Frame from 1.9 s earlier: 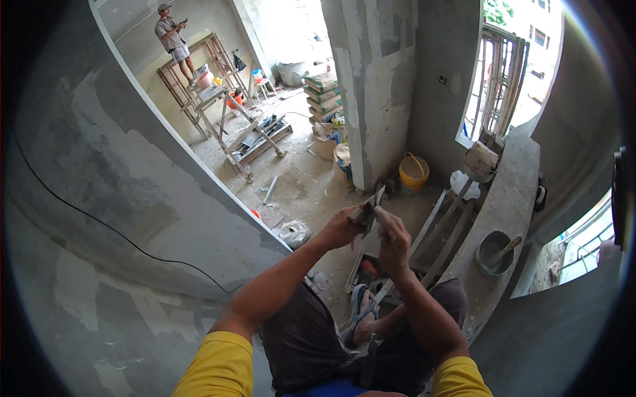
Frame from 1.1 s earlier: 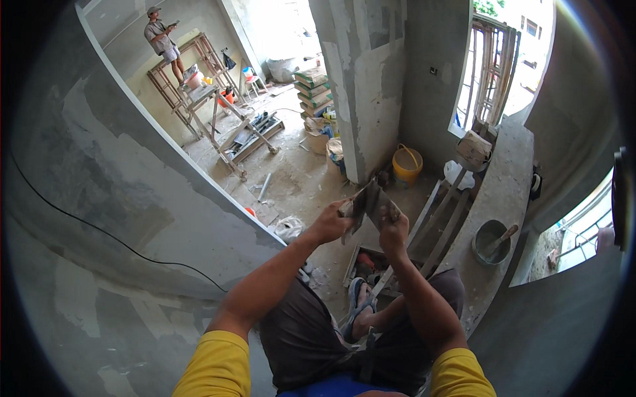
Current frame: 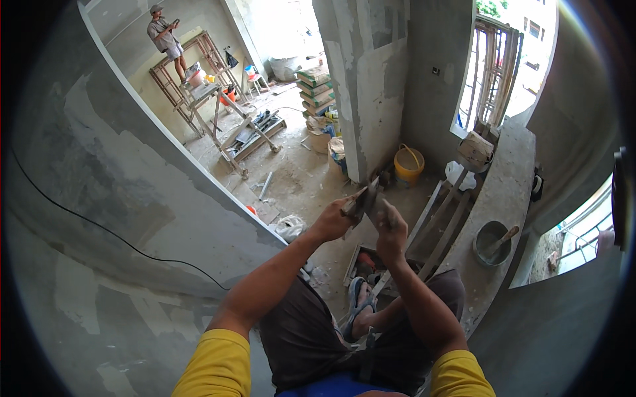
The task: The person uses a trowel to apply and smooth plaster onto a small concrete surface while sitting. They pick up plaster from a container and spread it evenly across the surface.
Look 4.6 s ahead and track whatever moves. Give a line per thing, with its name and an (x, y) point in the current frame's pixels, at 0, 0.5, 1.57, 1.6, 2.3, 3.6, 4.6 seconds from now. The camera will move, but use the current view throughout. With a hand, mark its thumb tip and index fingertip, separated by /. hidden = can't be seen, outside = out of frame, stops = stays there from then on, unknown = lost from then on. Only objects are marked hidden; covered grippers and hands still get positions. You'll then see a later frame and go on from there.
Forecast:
right hand: (381, 211)/(380, 197) (381, 213)/(380, 202) (382, 211)/(379, 206) stops

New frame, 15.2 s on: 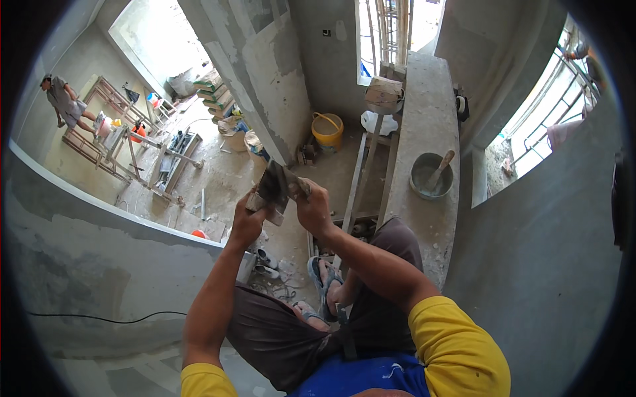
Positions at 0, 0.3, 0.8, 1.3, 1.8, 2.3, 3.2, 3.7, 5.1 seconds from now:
wide steel scraper with wooden grip: (269, 193) (271, 192) (267, 192) (264, 195) (265, 193) (269, 192) (263, 185) (259, 185) (233, 177)
smaller plaster-covered steel scraper: (294, 184) (295, 183) (285, 185) (283, 193) (284, 186) (294, 182) (316, 167) (315, 169) (288, 183)
left hand: (272, 204)/(272, 187) (273, 203)/(273, 187) (273, 201)/(272, 189) (271, 203)/(271, 191) (270, 204)/(270, 188) (270, 203)/(271, 185) (261, 193)/(259, 183) (244, 184)/(240, 178) (245, 189)/(254, 182)
right hand: (292, 192)/(287, 179) (295, 193)/(288, 179) (292, 195)/(285, 181) (287, 193)/(283, 183) (288, 193)/(283, 181) (295, 192)/(288, 177) (318, 161)/(318, 171) (316, 162)/(317, 174) (293, 190)/(289, 181)

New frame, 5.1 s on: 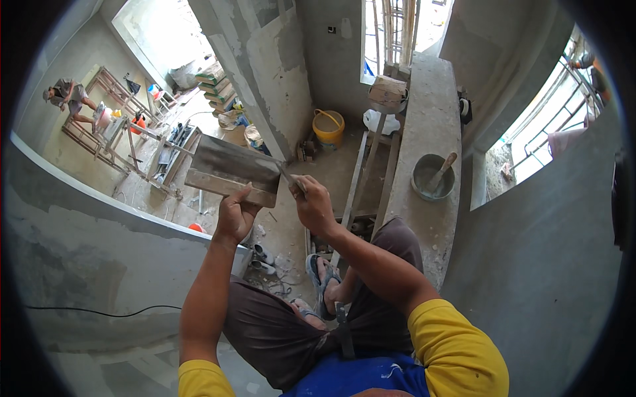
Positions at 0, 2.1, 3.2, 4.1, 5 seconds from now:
wide steel scraper with wooden grip: (234, 171) (258, 173) (261, 173) (261, 170) (256, 170)
left hand: (245, 183)/(254, 177) (269, 195)/(272, 192) (273, 199)/(274, 195) (272, 197)/(272, 196) (268, 195)/(271, 192)

